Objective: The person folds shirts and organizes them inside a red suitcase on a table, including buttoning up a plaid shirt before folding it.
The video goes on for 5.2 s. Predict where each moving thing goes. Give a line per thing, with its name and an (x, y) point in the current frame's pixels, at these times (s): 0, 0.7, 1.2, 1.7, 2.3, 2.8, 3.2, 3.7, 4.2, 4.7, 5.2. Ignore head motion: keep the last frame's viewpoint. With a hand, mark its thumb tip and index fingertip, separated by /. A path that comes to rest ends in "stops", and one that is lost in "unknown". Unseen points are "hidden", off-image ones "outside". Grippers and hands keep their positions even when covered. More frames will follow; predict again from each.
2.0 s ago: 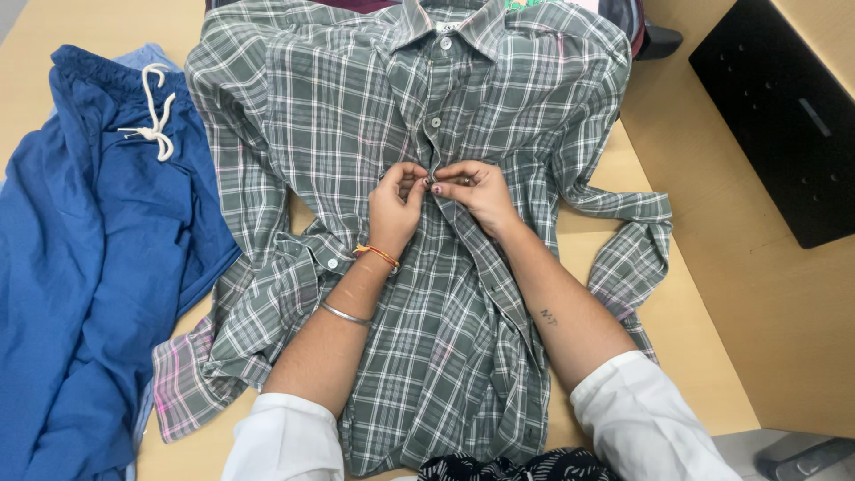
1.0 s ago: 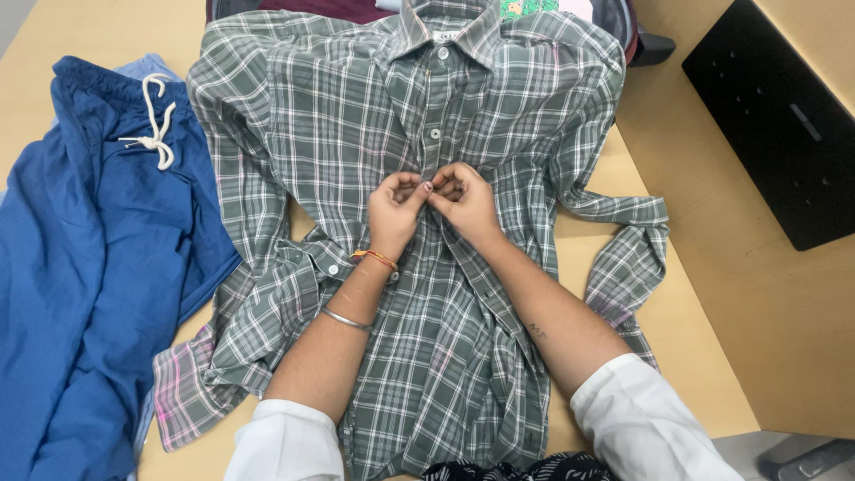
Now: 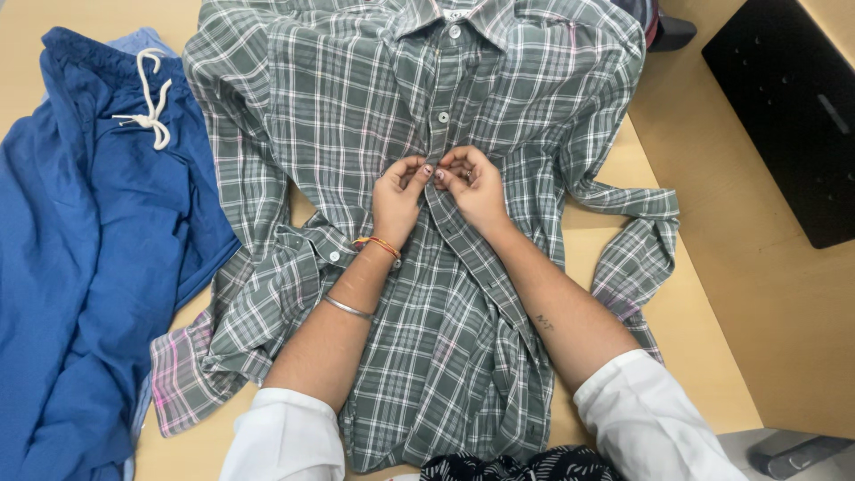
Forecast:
left hand: (427, 170)/(428, 163) (425, 168)/(430, 165) (424, 165)/(419, 162) (437, 173)/(434, 167) (429, 167)/(440, 166) (431, 170)/(438, 167) (427, 167)/(427, 164) (429, 163)/(425, 165) (426, 162)/(433, 160) (428, 168)/(427, 167) (451, 176)/(451, 176)
right hand: (441, 172)/(444, 162) (442, 169)/(442, 160) (439, 168)/(437, 161) (449, 162)/(447, 157) (446, 160)/(446, 155) (447, 164)/(450, 156) (439, 171)/(442, 166) (440, 168)/(442, 162) (438, 175)/(441, 165) (439, 174)/(443, 166) (484, 143)/(478, 140)

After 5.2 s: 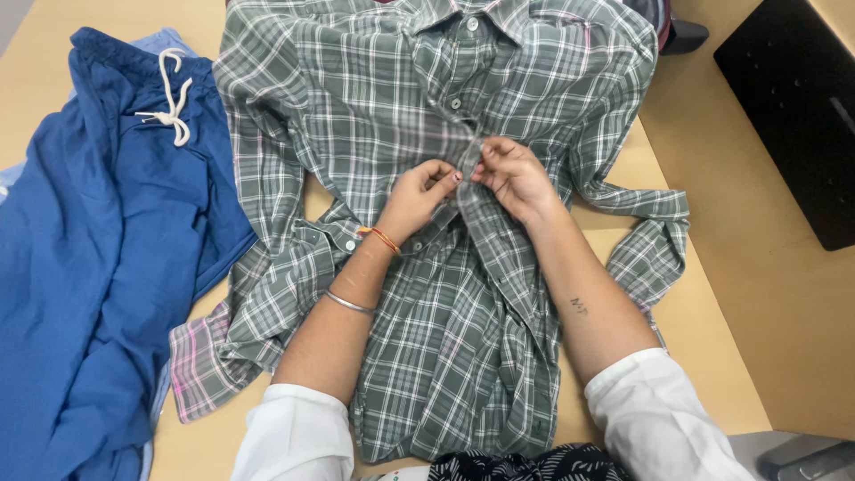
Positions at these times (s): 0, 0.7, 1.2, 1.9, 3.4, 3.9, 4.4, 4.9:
green plaid shirt: (457, 196) (473, 179) (456, 175) (453, 173) (451, 177) (453, 174) stops
left hand: (458, 177)/(459, 178) (467, 218)/(465, 203) (456, 196)/(448, 183) (454, 201)/(455, 193) (465, 207)/(455, 194) (465, 198)/(457, 189) (462, 201)/(457, 195) (448, 202)/(461, 167)
right hand: (491, 146)/(486, 143) (537, 203)/(533, 180) (468, 193)/(477, 187) (471, 196)/(472, 180) (474, 202)/(472, 177) (476, 191)/(480, 170) (469, 200)/(474, 172) (466, 201)/(475, 171)

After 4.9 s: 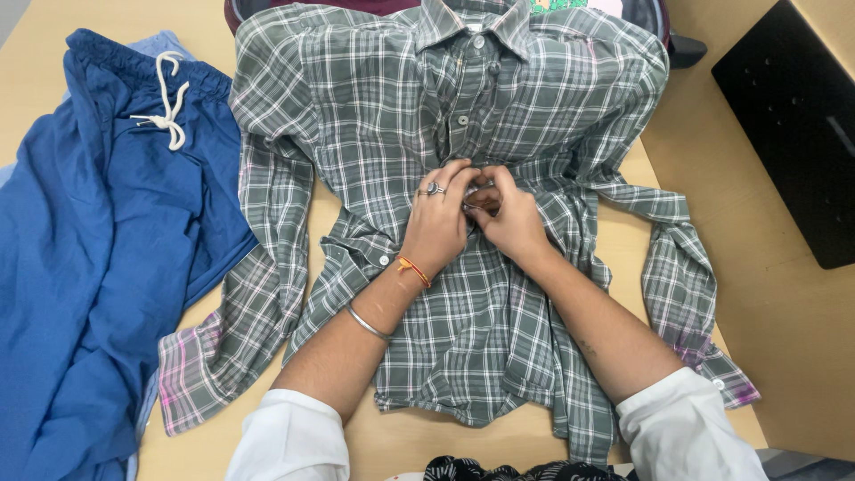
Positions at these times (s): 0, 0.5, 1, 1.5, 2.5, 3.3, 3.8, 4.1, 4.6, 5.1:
green plaid shirt: (461, 178) (463, 179) (463, 180) (462, 179) (464, 168) (461, 92) (464, 115) stops
left hand: (456, 209)/(470, 174) (461, 201)/(465, 191) (468, 204)/(461, 198) (465, 206)/(468, 195) (308, 82)/(307, 93) (362, 190)/(361, 168) (454, 256)/(428, 247) (450, 189)/(463, 156) (453, 183)/(457, 168) (458, 182)/(456, 175)
right hand: (472, 209)/(483, 179) (476, 204)/(483, 177) (484, 200)/(485, 195) (482, 201)/(483, 201) (695, 44)/(707, 27) (525, 197)/(536, 159) (471, 220)/(493, 189) (477, 179)/(482, 162) (473, 179)/(477, 175) (478, 178)/(473, 171)

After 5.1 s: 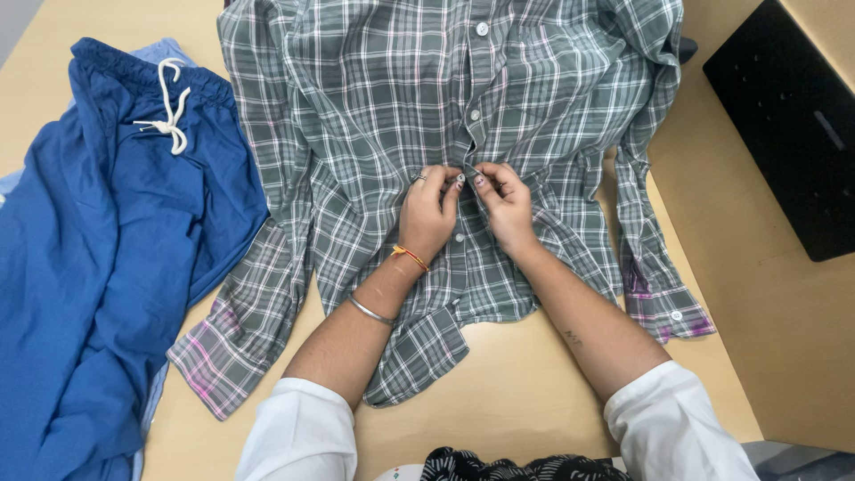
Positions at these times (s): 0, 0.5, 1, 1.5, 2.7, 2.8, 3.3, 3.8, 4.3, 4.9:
green plaid shirt: (465, 120) (465, 120) (465, 121) (465, 122) (458, 135) (458, 136) (460, 136) (455, 125) (462, 109) (461, 125)
left hand: (458, 182)/(456, 175) (458, 182)/(457, 172) (460, 182)/(454, 171) (458, 184)/(453, 177) (462, 185)/(463, 176) (464, 187)/(464, 178) (462, 187)/(471, 173) (464, 223)/(466, 209) (464, 210)/(459, 205) (448, 196)/(434, 182)
right hand: (478, 178)/(473, 171) (474, 184)/(474, 174) (475, 180)/(471, 174) (470, 187)/(468, 175) (483, 180)/(483, 174) (485, 180)/(485, 175) (481, 181)/(481, 181) (485, 219)/(491, 200) (476, 204)/(478, 192) (460, 215)/(459, 190)

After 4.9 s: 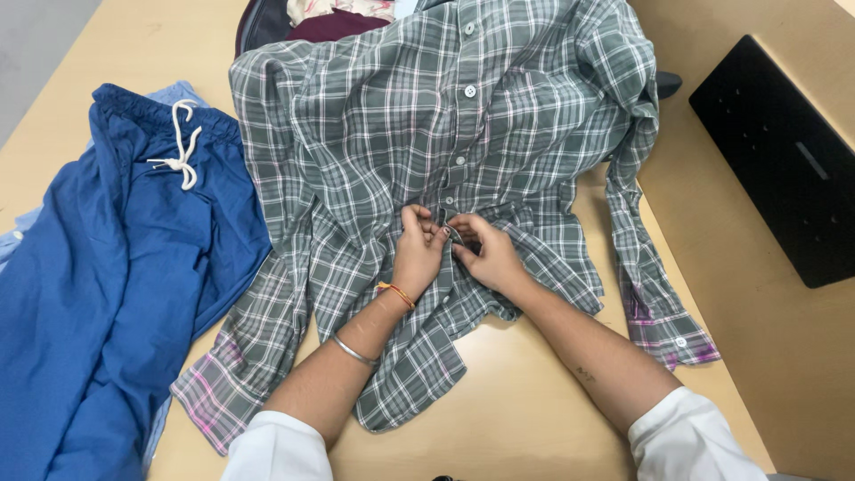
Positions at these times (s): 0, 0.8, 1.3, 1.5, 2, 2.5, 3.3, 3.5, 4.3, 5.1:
left hand: (442, 230)/(427, 217) (450, 247)/(446, 229) (453, 249)/(445, 230) (450, 247)/(442, 230) (453, 243)/(436, 215) (467, 268)/(457, 230) (455, 251)/(451, 238) (451, 251)/(450, 238) (451, 240)/(447, 231) (451, 210)/(450, 202)
right hand: (455, 249)/(453, 225) (468, 235)/(472, 218) (463, 241)/(462, 231) (460, 246)/(461, 234) (461, 241)/(462, 231) (473, 263)/(466, 247) (471, 242)/(467, 227) (470, 254)/(464, 237) (462, 230)/(464, 219) (463, 208)/(465, 198)

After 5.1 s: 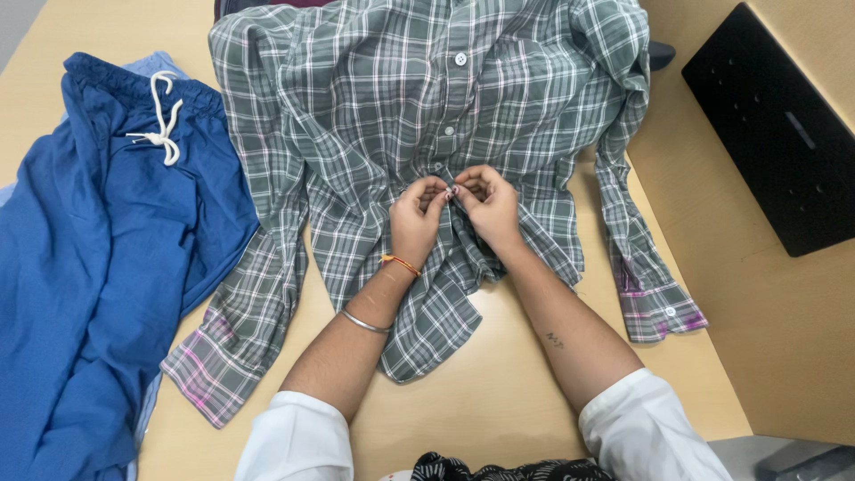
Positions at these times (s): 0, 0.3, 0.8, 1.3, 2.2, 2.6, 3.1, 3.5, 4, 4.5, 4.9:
left hand: (445, 193)/(444, 185) (446, 187)/(444, 176) (447, 190)/(443, 189) (440, 205)/(440, 190) (446, 199)/(444, 191) (442, 188)/(443, 188) (444, 199)/(439, 167) (441, 225)/(442, 211) (430, 236)/(443, 227) (441, 240)/(447, 212) (452, 252)/(447, 201)
right hand: (458, 191)/(460, 180) (458, 184)/(463, 172) (459, 188)/(468, 170) (454, 201)/(461, 185) (458, 197)/(460, 187) (456, 195)/(454, 184) (460, 195)/(478, 191) (474, 201)/(483, 187) (469, 224)/(477, 215) (488, 212)/(490, 190) (487, 207)/(489, 195)

